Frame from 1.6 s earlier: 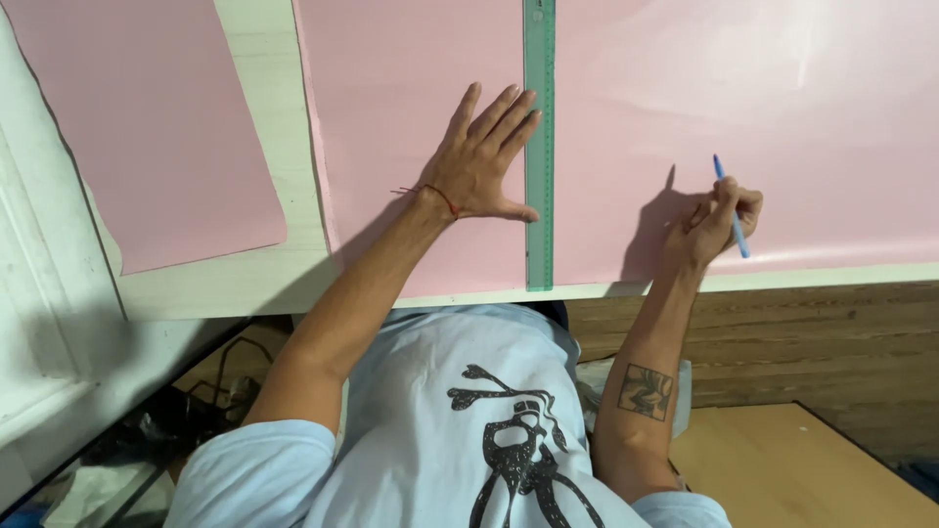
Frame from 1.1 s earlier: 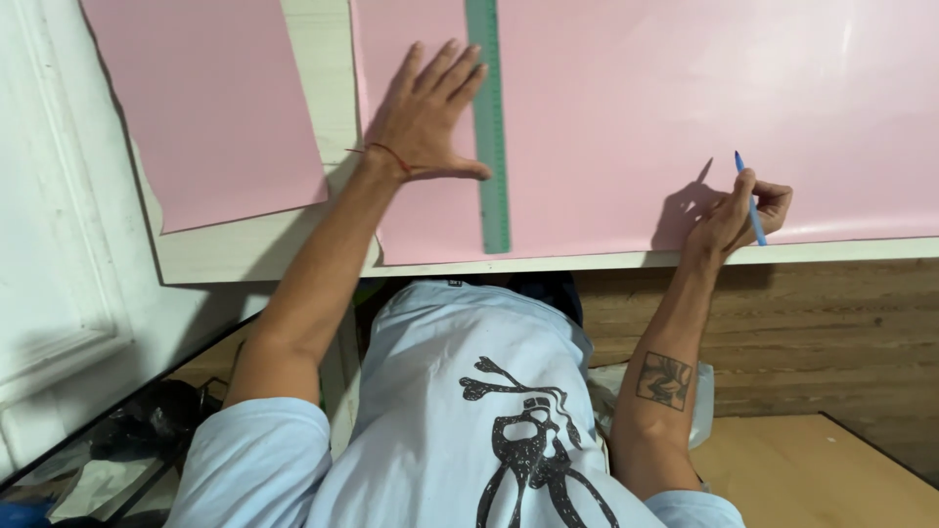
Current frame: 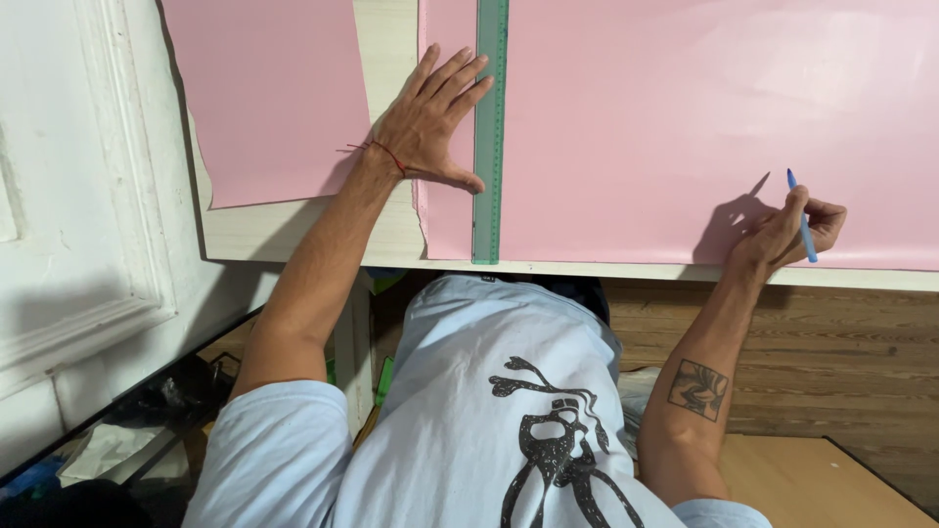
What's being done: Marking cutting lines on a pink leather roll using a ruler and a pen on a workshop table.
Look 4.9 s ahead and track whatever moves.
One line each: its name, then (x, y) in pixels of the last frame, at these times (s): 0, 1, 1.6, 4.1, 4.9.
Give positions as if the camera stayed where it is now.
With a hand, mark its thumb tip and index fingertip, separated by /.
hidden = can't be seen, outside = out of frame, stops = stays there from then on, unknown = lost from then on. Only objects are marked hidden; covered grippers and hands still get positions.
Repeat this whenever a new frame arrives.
green plastic ruler: (490, 114) (482, 137) (490, 148) stops
blue ballpoint pen: (803, 216) (700, 151) outside hidden hidden
left hand: (482, 203)/(485, 77) (471, 202)/(476, 87) (487, 204)/(490, 90) (486, 206)/(486, 91) (483, 212)/(483, 96)
right hand: (805, 185)/(801, 207) (696, 108)/(713, 105) outside outside outside

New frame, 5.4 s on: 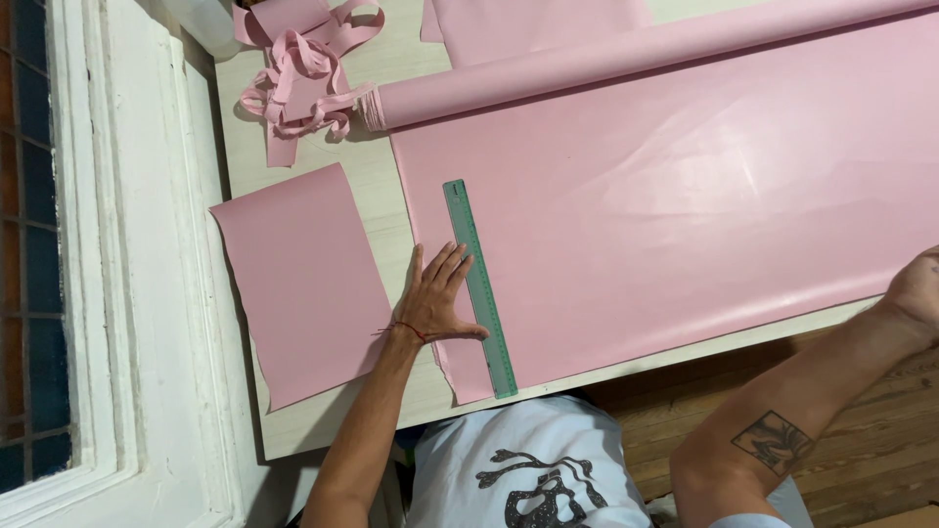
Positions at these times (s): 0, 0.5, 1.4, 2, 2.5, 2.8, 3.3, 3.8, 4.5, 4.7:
blue ballpoint pen: hidden (938, 220) (650, 125) (654, 122) (655, 143) (664, 223) (667, 268) (676, 285) (663, 286) (662, 285)
single pink leather sheet: (540, 26) (540, 26) (540, 26) (540, 26) (540, 26) (540, 26) outside outside outside outside
left hand: (490, 343)/(466, 257) (493, 342)/(470, 255) (561, 126)/(511, 47) (557, 127)/(506, 44) (533, 82)/(480, 32) (461, 21)/outside (476, 36)/outside (452, 21)/outside (451, 13)/outside (511, 33)/outside

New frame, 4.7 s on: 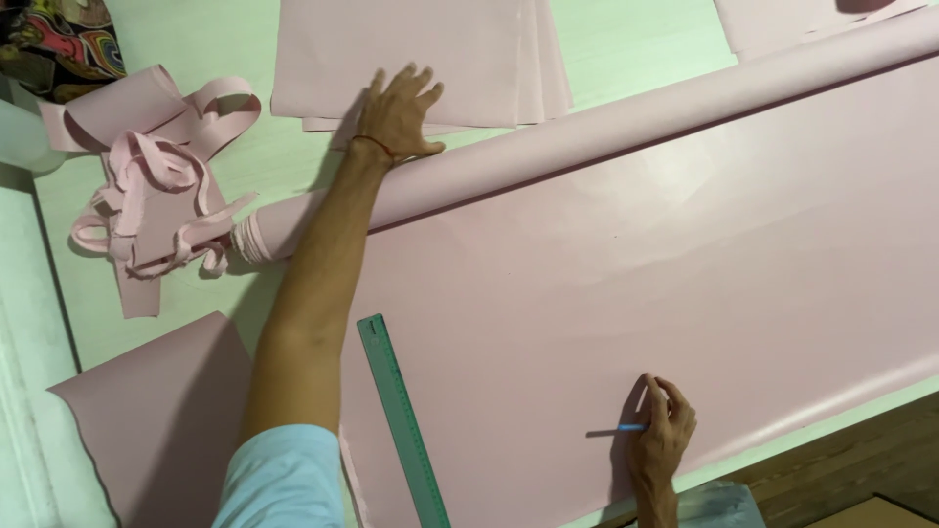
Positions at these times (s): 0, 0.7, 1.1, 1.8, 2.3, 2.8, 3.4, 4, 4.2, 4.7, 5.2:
single pink leather sheet: (399, 51) (410, 41) (412, 42) (404, 55) (404, 55) (404, 55) (405, 47) (431, 56) stops
stack of pink leather sheets: (423, 66) (431, 51) (431, 52) (444, 67) stops
left hand: (439, 148)/(435, 84) (431, 84)/(425, 82) (436, 85)/(431, 81) (478, 124)/(478, 85) (475, 122)/(476, 87) (473, 100)/(428, 36) (463, 103)/(431, 66) (407, 75)/(406, 41) (468, 123)/(441, 72) (465, 115)/(443, 80) (444, 105)/(438, 78)

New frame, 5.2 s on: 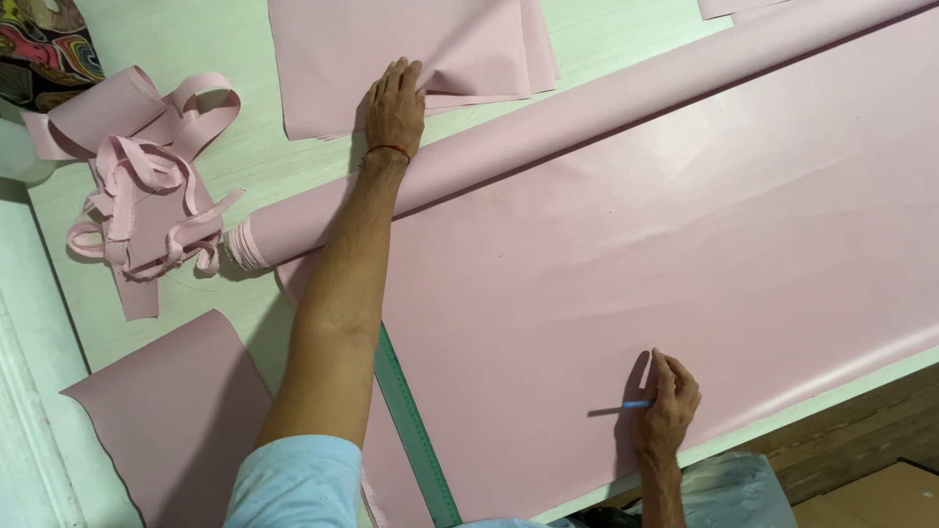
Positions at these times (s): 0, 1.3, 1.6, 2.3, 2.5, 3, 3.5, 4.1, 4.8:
blue ballpoint pen: (637, 405) (622, 396) (627, 396) (638, 407) (639, 408) (740, 375) (644, 401) (624, 409) (598, 498)
single pink leather sheet: (399, 47) hidden outside outside outside outside outside outside hidden
stack of pink leather sheets: (420, 62) (420, 62) (420, 62) (418, 12) (416, 6) outside outside (403, 11) (425, 74)
right hand: (656, 379)/(655, 352) (636, 364)/(640, 340) (642, 368)/(642, 341) (658, 380)/(655, 351) (649, 384)/(652, 355) (704, 334)/(808, 295) (617, 362)/(653, 333) (614, 369)/(623, 345) (585, 472)/(577, 452)

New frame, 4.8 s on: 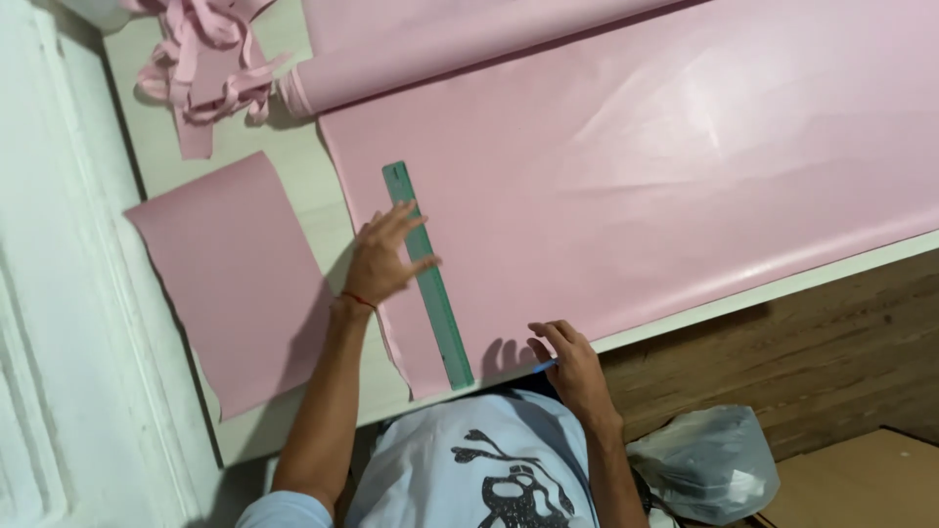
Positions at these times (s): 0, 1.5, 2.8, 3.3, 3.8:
green plastic ruler: (428, 276) (418, 292) (430, 281) stops
blue ballpoint pen: (546, 365) (748, 348) hidden outside (745, 370)
left hand: (440, 257)/(424, 221) (433, 309)/(397, 257) (438, 299)/(405, 248) stops
right hand: (538, 344)/(532, 326) (782, 322)/(753, 282) unknown

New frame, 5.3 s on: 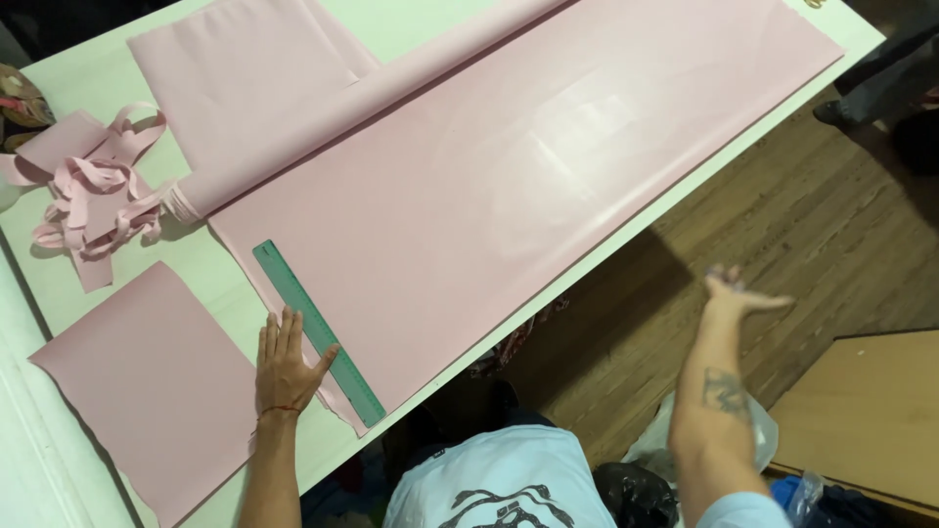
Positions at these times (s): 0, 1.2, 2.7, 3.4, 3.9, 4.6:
green plastic ruler: (318, 334) (320, 329) (326, 321) (314, 313) (313, 310) (317, 320)
blue ballpoint pen: (722, 279) (418, 451) (384, 275) (319, 243) (316, 245) (327, 238)
left hand: (340, 350)/(295, 312) (329, 348)/(280, 278) stops
right hand: (798, 300)/(749, 275) (421, 437)/(390, 424) (364, 258)/(365, 265) (297, 233)/(312, 237) (294, 232)/(308, 237) (303, 224)/(316, 229)

